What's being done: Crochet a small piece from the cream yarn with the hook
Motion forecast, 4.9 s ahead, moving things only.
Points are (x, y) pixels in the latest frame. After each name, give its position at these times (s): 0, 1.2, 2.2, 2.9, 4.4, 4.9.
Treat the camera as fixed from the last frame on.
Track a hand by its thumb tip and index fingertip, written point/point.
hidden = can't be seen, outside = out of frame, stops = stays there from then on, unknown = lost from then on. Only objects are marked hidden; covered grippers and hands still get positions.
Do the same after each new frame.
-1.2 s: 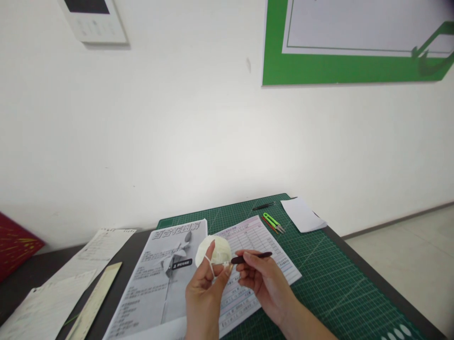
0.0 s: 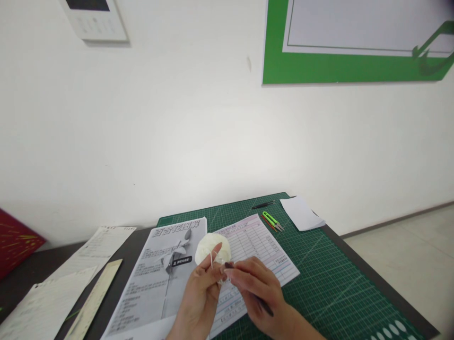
dark-handled crochet hook: (247, 286) (254, 253) (260, 262) (262, 268) (261, 265) (262, 263)
small cream crochet piece with working yarn: (223, 273) (221, 263) (221, 270) (221, 272) (221, 279) (222, 283)
left hand: (226, 265)/(222, 244) (220, 264)/(211, 235) (221, 271)/(212, 235) (222, 273)/(214, 236) (222, 284)/(222, 241) (224, 289)/(223, 243)
right hand: (239, 285)/(227, 273) (250, 254)/(246, 251) (253, 265)/(248, 270) (252, 272)/(246, 276) (257, 269)/(250, 275) (258, 267)/(251, 269)

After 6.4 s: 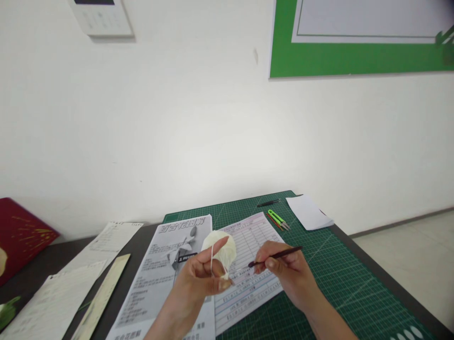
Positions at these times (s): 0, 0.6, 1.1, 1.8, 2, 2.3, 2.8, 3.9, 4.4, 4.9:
dark-handled crochet hook: (269, 259) (264, 256) (254, 253) (255, 270) (257, 261) (258, 255) (261, 254) (267, 268) (265, 262) (268, 270)
small cream crochet piece with working yarn: (228, 277) (228, 273) (233, 264) (229, 265) (230, 263) (226, 260) stops
left hand: (230, 281)/(228, 240) (231, 272)/(224, 239) (236, 265)/(221, 235) (230, 263)/(227, 239) (230, 263)/(224, 234) (228, 261)/(214, 230) (226, 261)/(205, 229) (222, 259)/(200, 229) (225, 261)/(200, 230) (222, 263)/(208, 228)
right hand: (266, 260)/(260, 262) (263, 253)/(257, 255) (254, 249)/(247, 249) (246, 273)/(239, 265) (249, 263)/(244, 256) (257, 257)/(252, 250) (259, 256)/(255, 251) (258, 270)/(252, 267) (260, 264)/(257, 261) (259, 272)/(253, 269)

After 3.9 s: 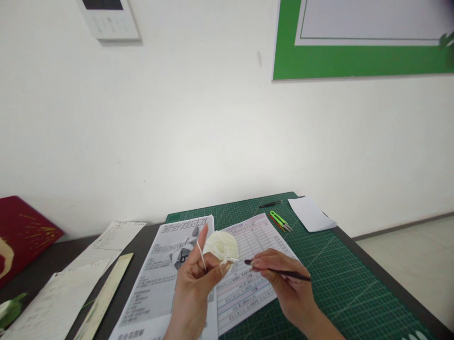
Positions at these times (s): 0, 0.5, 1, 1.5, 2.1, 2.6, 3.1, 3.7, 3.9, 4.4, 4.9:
dark-handled crochet hook: (271, 269) (268, 263) (272, 271) (269, 258) (256, 252) (256, 252) (256, 252) (257, 252) (256, 252) (257, 252) (257, 263)
small cream crochet piece with working yarn: (227, 262) (227, 263) (228, 263) (227, 267) (237, 264) (232, 265) (236, 265) stops
left hand: (226, 259)/(203, 229) (228, 262)/(203, 231) (226, 263)/(211, 228) (228, 263)/(213, 230) (239, 266)/(227, 236) (237, 264)/(234, 245) (240, 267)/(224, 236) (243, 269)/(223, 237) (241, 267)/(224, 237) stops
right hand: (262, 271)/(256, 268) (263, 266)/(261, 262) (262, 273)/(257, 270) (268, 257)/(262, 254) (256, 247)/(250, 251) (257, 247)/(250, 251) (255, 249)/(249, 250) (254, 249)/(249, 252) (254, 250)/(248, 251) (255, 249)/(249, 251) (243, 271)/(244, 261)

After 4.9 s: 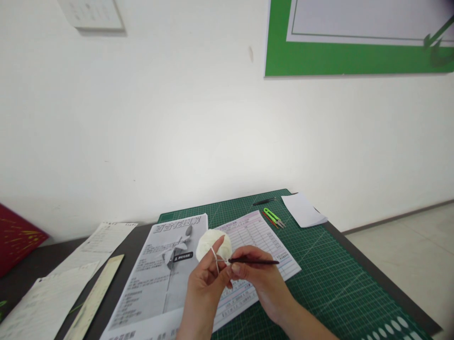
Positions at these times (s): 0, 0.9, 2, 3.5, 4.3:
dark-handled crochet hook: (248, 261) (251, 262) (257, 274) (253, 262) (250, 257)
small cream crochet piece with working yarn: (228, 265) (230, 270) (233, 284) (219, 282) (222, 271)
left hand: (232, 262)/(220, 235) (230, 264)/(220, 241) (229, 282)/(225, 238) (217, 276)/(220, 242) (218, 271)/(208, 232)
right hand: (234, 269)/(236, 259) (232, 276)/(233, 262) (239, 287)/(240, 278) (244, 264)/(243, 265) (244, 258)/(242, 253)

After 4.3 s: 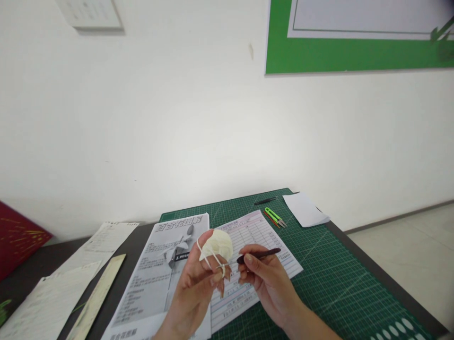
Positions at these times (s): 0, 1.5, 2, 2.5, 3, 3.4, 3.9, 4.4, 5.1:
dark-handled crochet hook: (251, 257) (251, 257) (251, 258) (260, 250) (273, 248) (262, 245) (264, 243) (262, 239) (259, 240)
small cream crochet piece with working yarn: (223, 271) (233, 267) (232, 268) (239, 259) (242, 245) (242, 257) (243, 258) (239, 266) (237, 256)
left hand: (219, 272)/(208, 231) (236, 271)/(235, 264) (237, 268)/(232, 272) (216, 248)/(219, 264) (213, 255)/(214, 256) (238, 275)/(235, 297) (177, 248)/(181, 250) (189, 248)/(193, 240) (230, 249)/(225, 269)
right hand: (246, 258)/(243, 253) (241, 259)/(236, 255) (234, 269)/(235, 262) (243, 255)/(246, 258) (253, 249)/(251, 249) (247, 244)/(246, 247) (245, 253)/(247, 258) (244, 260)/(244, 264) (239, 255)/(244, 257)

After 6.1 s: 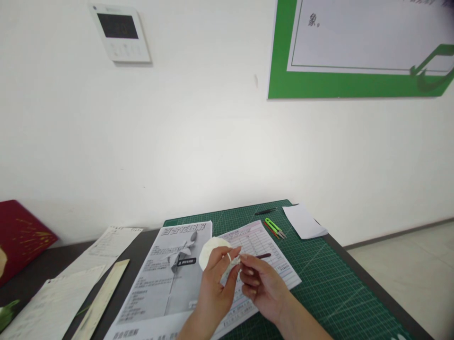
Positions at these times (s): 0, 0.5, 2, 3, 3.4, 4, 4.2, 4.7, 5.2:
dark-handled crochet hook: (253, 258) (252, 256) (250, 257) (247, 260) (249, 257) (252, 276) (253, 280) (252, 264) (260, 266)
small cream crochet piece with working yarn: (236, 261) (238, 258) (237, 266) (231, 268) (230, 266) (235, 266) (231, 270) (226, 281) (225, 285)
left hand: (236, 265)/(242, 249) (235, 261)/(240, 256) (238, 264)/(239, 249) (232, 265)/(231, 241) (227, 267)/(224, 241) (228, 260)/(221, 239) (224, 266)/(219, 241) (220, 283)/(224, 250) (219, 287)/(226, 254)
right hand: (242, 256)/(247, 264) (244, 253)/(241, 260) (238, 264)/(243, 255) (242, 262)/(244, 256) (251, 254)/(247, 253) (248, 279)/(242, 267) (247, 283)/(241, 271) (255, 262)/(249, 262) (262, 265)/(255, 267)

